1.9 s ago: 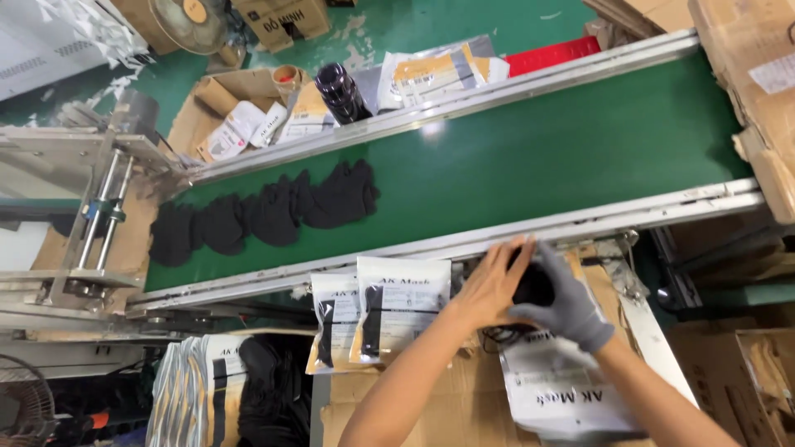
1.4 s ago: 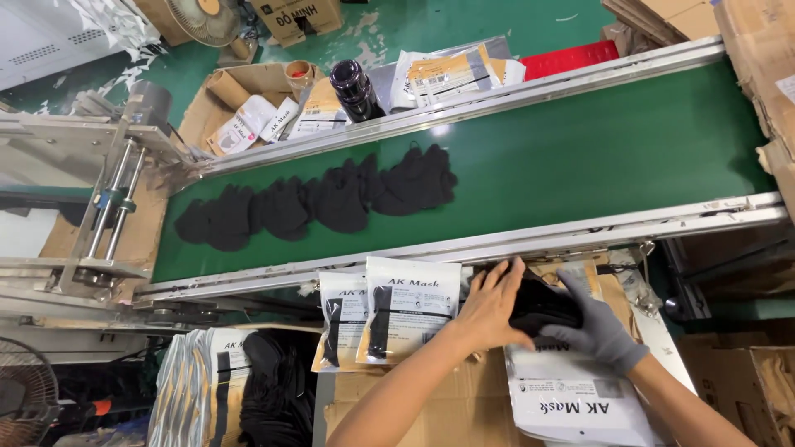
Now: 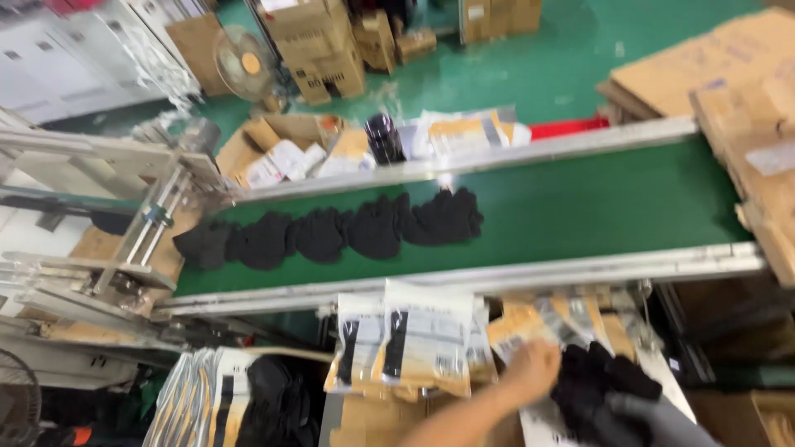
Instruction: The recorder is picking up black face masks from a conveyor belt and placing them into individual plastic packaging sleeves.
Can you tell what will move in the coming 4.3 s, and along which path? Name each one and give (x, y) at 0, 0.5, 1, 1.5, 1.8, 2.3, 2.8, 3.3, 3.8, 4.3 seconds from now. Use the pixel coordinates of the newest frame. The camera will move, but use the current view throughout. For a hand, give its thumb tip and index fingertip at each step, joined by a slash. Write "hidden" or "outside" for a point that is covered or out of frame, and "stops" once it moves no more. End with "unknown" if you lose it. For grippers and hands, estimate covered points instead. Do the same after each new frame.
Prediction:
stack of black face masks: (599, 387) (602, 407) (608, 354) hidden hidden hidden hidden hidden hidden hidden
AK Mask plastic sleeve: (540, 338) (538, 354) (567, 350) (528, 423) (503, 389) (385, 322) (390, 341) stops
stack of black face masks: (400, 223) (400, 223) (400, 223) (400, 223) (400, 223) (400, 223) (400, 223) (499, 212) (488, 226) (552, 256)
left hand: (560, 360)/(555, 361) (585, 382)/(587, 355) (620, 407)/(611, 373) (545, 398)/(556, 401) (529, 368)/(516, 368) (374, 301)/(339, 271) (362, 271)/(337, 234) (364, 232)/(360, 218) (477, 246)/(471, 223) (552, 284)/(530, 247)
right hand: (613, 393)/(603, 359) (594, 399)/(593, 376) (607, 429)/(604, 403) (578, 421)/(580, 401) (531, 391)/(527, 375) (444, 383)/(419, 335) unknown

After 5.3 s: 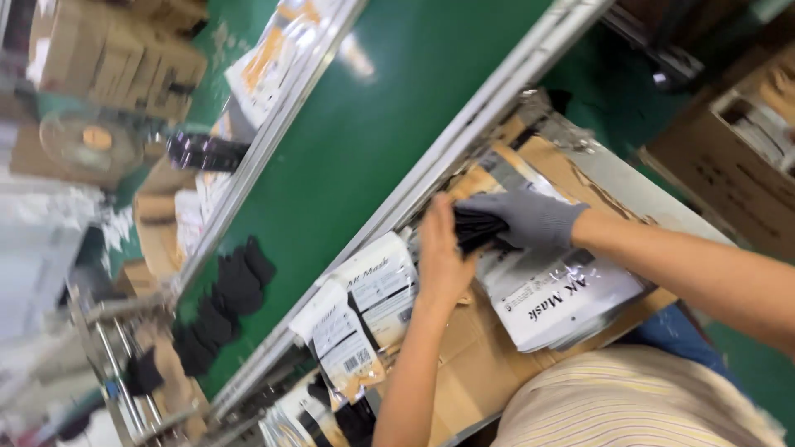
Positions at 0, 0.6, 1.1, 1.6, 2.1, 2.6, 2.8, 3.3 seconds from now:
stack of black face masks: (476, 227) (584, 187) (592, 222) (579, 265) (539, 216) hidden hidden hidden
AK Mask plastic sleeve: (528, 255) (528, 255) (506, 246) (470, 234) (476, 239) (492, 326) (441, 328) (422, 348)
left hand: (488, 263)/(444, 200) (512, 268)/(511, 263) (520, 255)/(516, 245) (506, 251)/(505, 226) (548, 283)/(529, 247) (493, 331)/(498, 325) (438, 308)/(429, 293) (375, 309)/(374, 308)
right hand: (500, 245)/(459, 208) (522, 215)/(503, 185) (538, 237)/(512, 195) (523, 253)/(522, 236) (522, 256)/(522, 255) (572, 293)/(559, 281) (492, 286)/(475, 257) (446, 304)/(444, 292)

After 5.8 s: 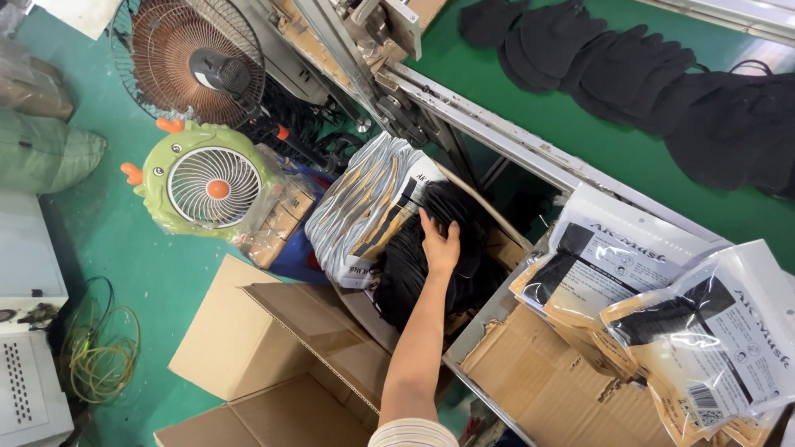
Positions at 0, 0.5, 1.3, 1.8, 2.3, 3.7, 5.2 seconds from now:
black face mask: (437, 217) (409, 210) (741, 135) hidden hidden hidden hidden
stack of black face masks: (733, 130) (733, 130) (733, 130) outside outside outside outside
left hand: (456, 222)/(422, 209) (420, 215)/(404, 205) (717, 183)/(745, 150) outside outside outside outside

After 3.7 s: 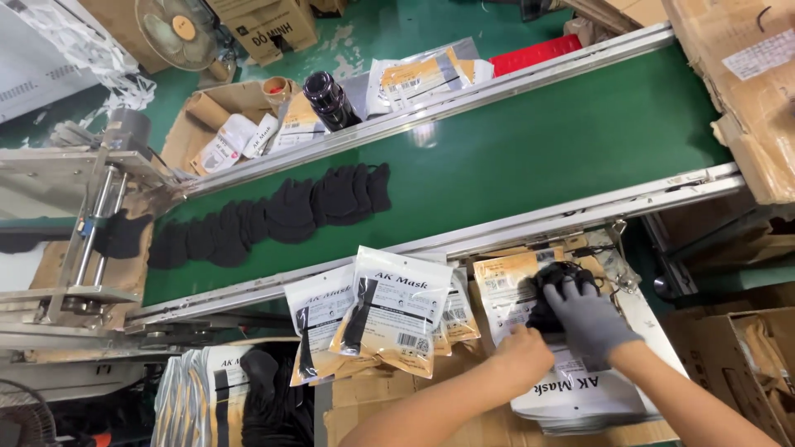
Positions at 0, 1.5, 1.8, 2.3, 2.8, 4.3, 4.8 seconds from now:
stack of black face masks: (562, 298) (583, 360) (605, 346) (563, 428) hidden hidden hidden
AK Mask plastic sleeve: (534, 323) (524, 305) (536, 310) (508, 418) (500, 411) (331, 363) (331, 363)
stack of black face masks: (304, 207) (304, 207) (304, 207) (304, 207) (304, 207) (304, 207) (440, 219)
left hand: (522, 362)/(531, 352) (543, 322)/(546, 313) (582, 349)/(583, 325) (569, 408)/(566, 400) (529, 397)/(528, 383) (308, 285)/(285, 248) (322, 275)/(315, 243)
right hand: (569, 329)/(554, 276) (599, 352)/(589, 341) (593, 352)/(583, 347) outside (538, 406)/(528, 385) unknown

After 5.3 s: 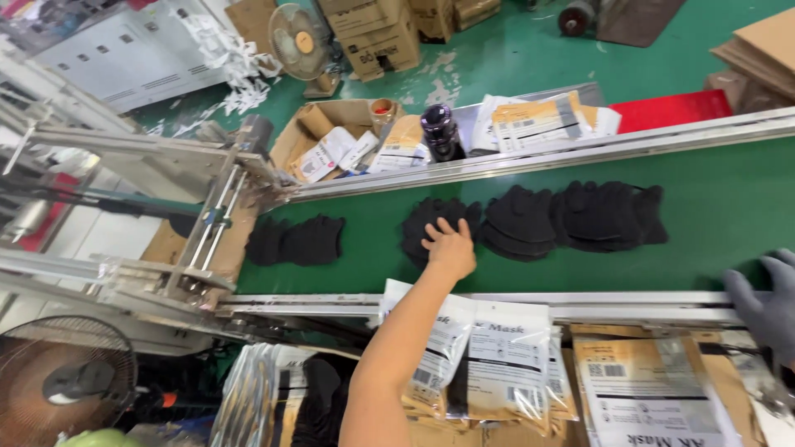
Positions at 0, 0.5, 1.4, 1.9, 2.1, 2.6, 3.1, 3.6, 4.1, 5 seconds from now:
stack of black face masks: (528, 223) (529, 228) (672, 367) (661, 378) (691, 338) (694, 364) (742, 418) outside outside hidden
AK Mask plastic sleeve: (640, 395) (640, 395) (640, 395) (640, 395) (640, 395) (640, 395) (659, 419) (697, 394) outside outside
left hand: (471, 256)/(461, 220) (546, 261)/(535, 215) (638, 393)/(610, 283) (628, 397)/(641, 310) (627, 381)/(630, 339) (621, 417)/(623, 417) (632, 435)/(635, 423) (662, 424)/(669, 397) outside/(667, 427) (593, 370)/(594, 376)

